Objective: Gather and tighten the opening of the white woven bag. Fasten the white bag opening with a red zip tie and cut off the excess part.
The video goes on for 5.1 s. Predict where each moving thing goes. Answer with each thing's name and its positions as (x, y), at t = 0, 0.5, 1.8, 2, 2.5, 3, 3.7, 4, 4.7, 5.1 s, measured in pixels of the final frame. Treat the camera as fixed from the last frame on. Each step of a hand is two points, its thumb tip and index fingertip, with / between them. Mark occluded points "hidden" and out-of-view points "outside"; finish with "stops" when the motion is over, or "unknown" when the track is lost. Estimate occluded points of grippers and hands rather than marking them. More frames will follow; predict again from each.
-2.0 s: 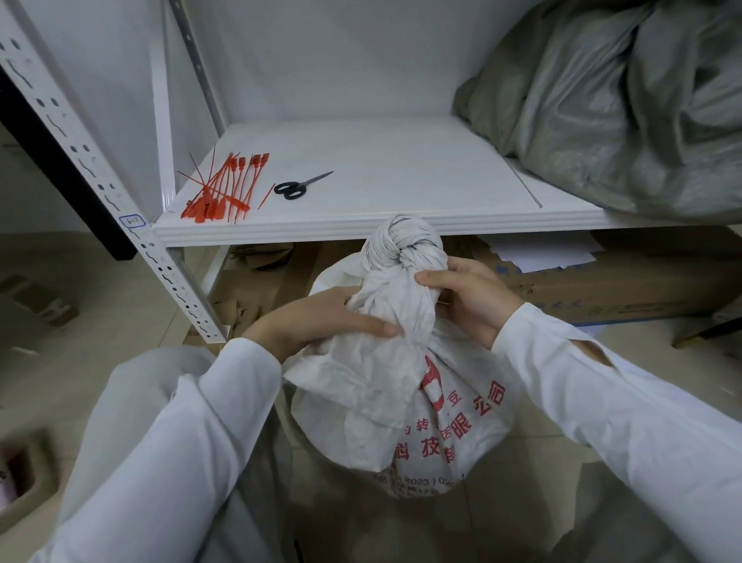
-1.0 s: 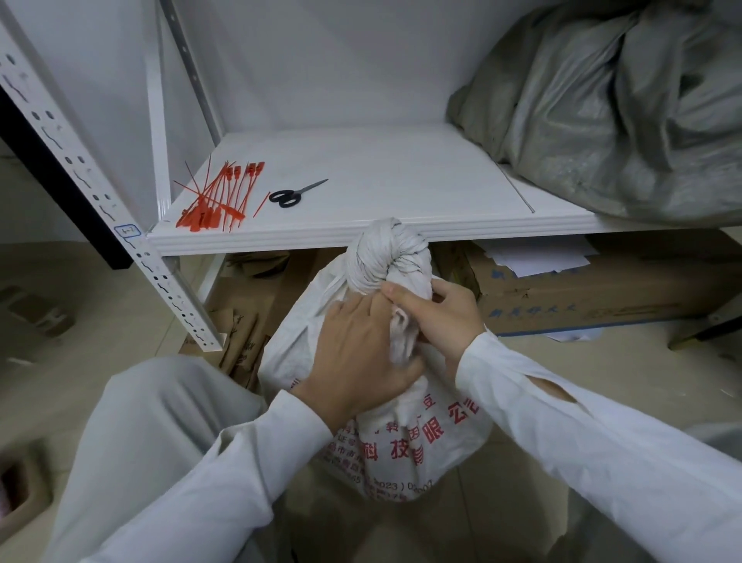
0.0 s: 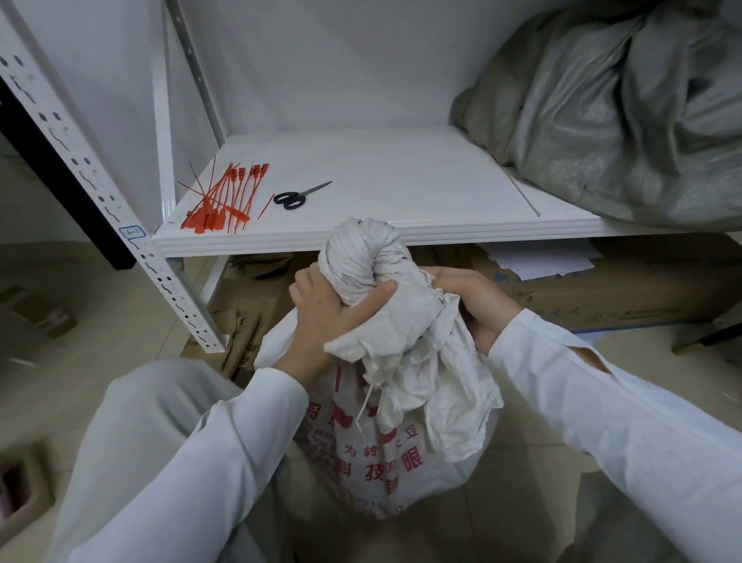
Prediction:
white woven bag with red print: (385, 377) (383, 390) (375, 395) (365, 391) (345, 383) (320, 364) (283, 352) (288, 352) stops
red zip tie: hidden hidden hidden hidden hidden hidden hidden hidden (246, 185) (267, 162)
left hand: (391, 288)/(342, 259) (410, 328)/(385, 295) (414, 335)/(383, 281) (401, 316)/(384, 297) (357, 308)/(345, 220) (313, 296)/(311, 246) (265, 283)/(263, 230) (270, 286)/(268, 234) stops
right hand: (423, 299)/(402, 284) (398, 322)/(404, 296) (374, 315)/(383, 276) (355, 304)/(364, 264) (329, 298)/(342, 257) (310, 279)/(319, 239) (239, 231)/(249, 227) (272, 226)/(270, 226) (271, 210)/(273, 206) (295, 191)/(290, 192)

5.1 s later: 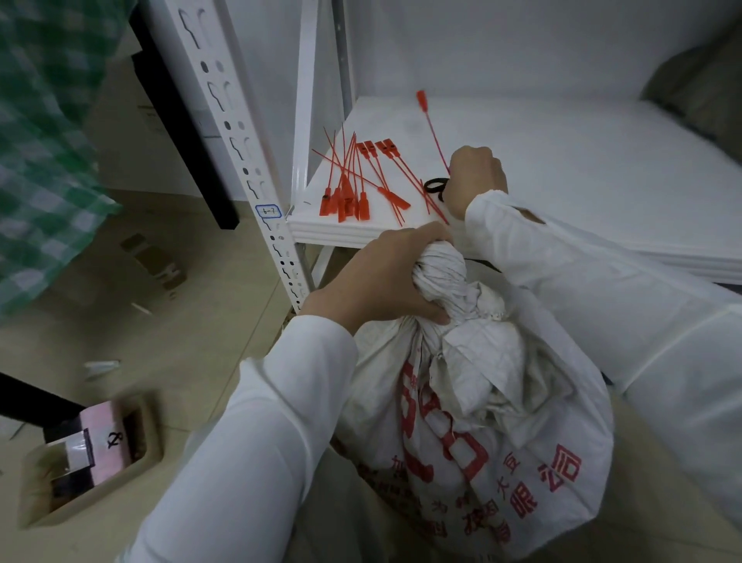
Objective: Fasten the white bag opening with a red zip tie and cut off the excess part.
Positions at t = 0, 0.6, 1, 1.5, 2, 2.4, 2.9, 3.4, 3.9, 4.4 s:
white woven bag with red print: (466, 409) (506, 459) (544, 476) (549, 489) (555, 486) (551, 488) (545, 482) (539, 479) (551, 481) (529, 469)
red zip tie: (438, 142) (720, 253) outside (721, 262) (634, 318) (602, 313) (531, 363) (542, 370) (544, 371) (482, 383)
left hand: (449, 318)/(451, 251) (538, 365)/(529, 280) (570, 395)/(572, 308) (565, 401)/(564, 312) (577, 405)/(576, 314) (580, 410)/(565, 323) (593, 380)/(543, 317) (580, 365)/(535, 320) (585, 346)/(504, 307) (514, 341)/(492, 354)
right hand: (466, 182)/(458, 182) (519, 291)/(514, 289) (591, 285)/(568, 323) (682, 267)/(667, 276) (640, 306)/(616, 320) (602, 309)/(577, 319) (593, 337)/(576, 328) (597, 349)/(579, 328) (563, 380)/(566, 347) (540, 368)/(555, 328)

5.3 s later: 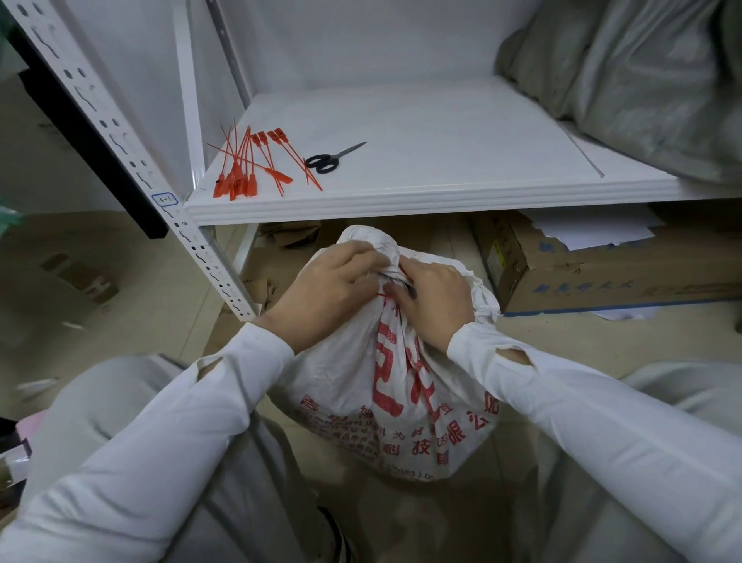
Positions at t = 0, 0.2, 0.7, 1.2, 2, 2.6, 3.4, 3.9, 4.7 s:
red zip tie: (383, 290) (395, 288) (405, 272) stops
left hand: (368, 293)/(376, 287) (374, 298)/(383, 293) (396, 280)/(387, 287) (391, 269)/(381, 284) stops
right hand: (387, 277)/(397, 269) (391, 277)/(394, 269) (415, 260)/(411, 278) (420, 259)/(410, 272) (422, 266)/(410, 271) stops

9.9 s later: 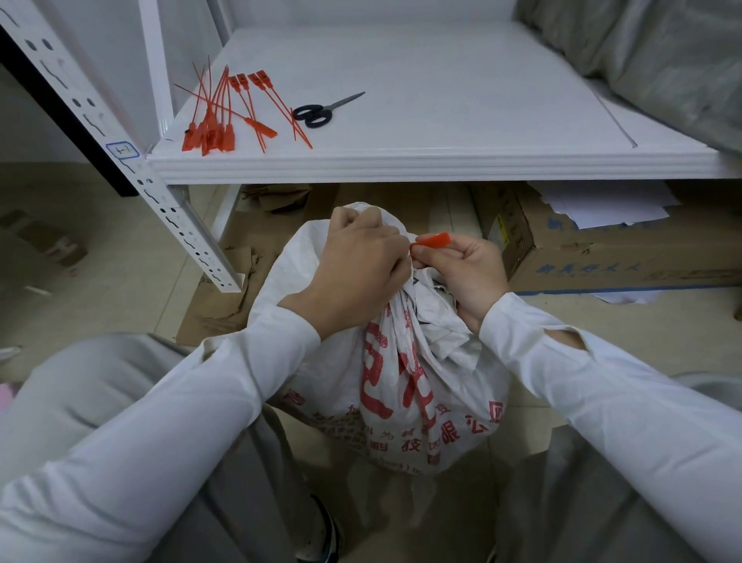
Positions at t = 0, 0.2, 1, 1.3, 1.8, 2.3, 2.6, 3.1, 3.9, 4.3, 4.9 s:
white woven bag with red print: (386, 345) (385, 343) (385, 340) (386, 339) (384, 338) (384, 337) (384, 335) (383, 334) stops
right hand: (414, 255)/(415, 246) (415, 250)/(415, 243) (424, 245)/(414, 247) (426, 243)/(414, 245) (422, 247)/(410, 248) (428, 243)/(415, 247) stops

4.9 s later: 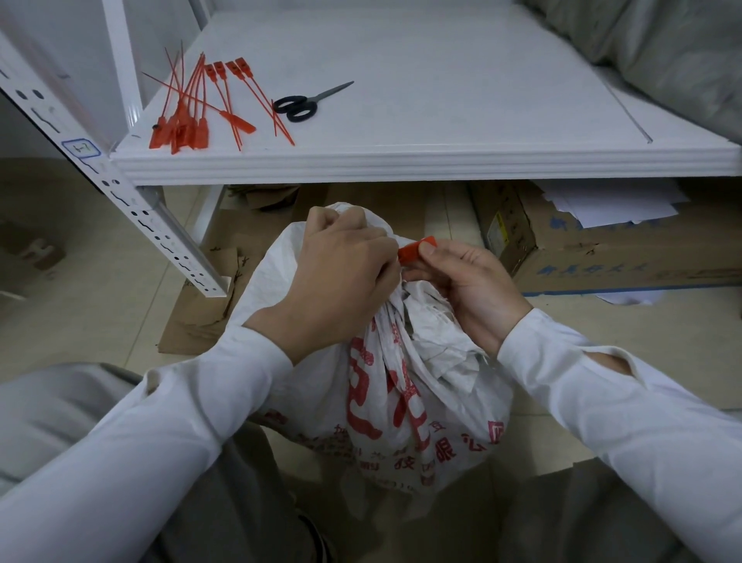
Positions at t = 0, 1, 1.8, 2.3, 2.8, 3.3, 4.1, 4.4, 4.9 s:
white woven bag with red print: (372, 353) (381, 347) (381, 347) (380, 349) (378, 346) (377, 350) (377, 348) (382, 346) (385, 345)
red zip tie: (407, 253) (414, 244) (413, 250) (413, 250) (413, 250) (411, 252) (416, 253) (424, 255) (425, 257)
left hand: (397, 244)/(377, 273) (394, 242)/(378, 270) (394, 241)/(378, 270) (399, 243)/(382, 272) (399, 244)/(383, 275) (395, 243)/(382, 276) (405, 261)/(398, 271) (416, 268)/(412, 274) (401, 266)/(401, 277)
right hand: (420, 248)/(403, 255) (422, 242)/(418, 226) (424, 247)/(416, 240) (420, 249)/(412, 244) (427, 248)/(411, 244) (425, 247)/(407, 249) (438, 244)/(421, 250) (447, 246)/(431, 251) (446, 250)/(430, 254)

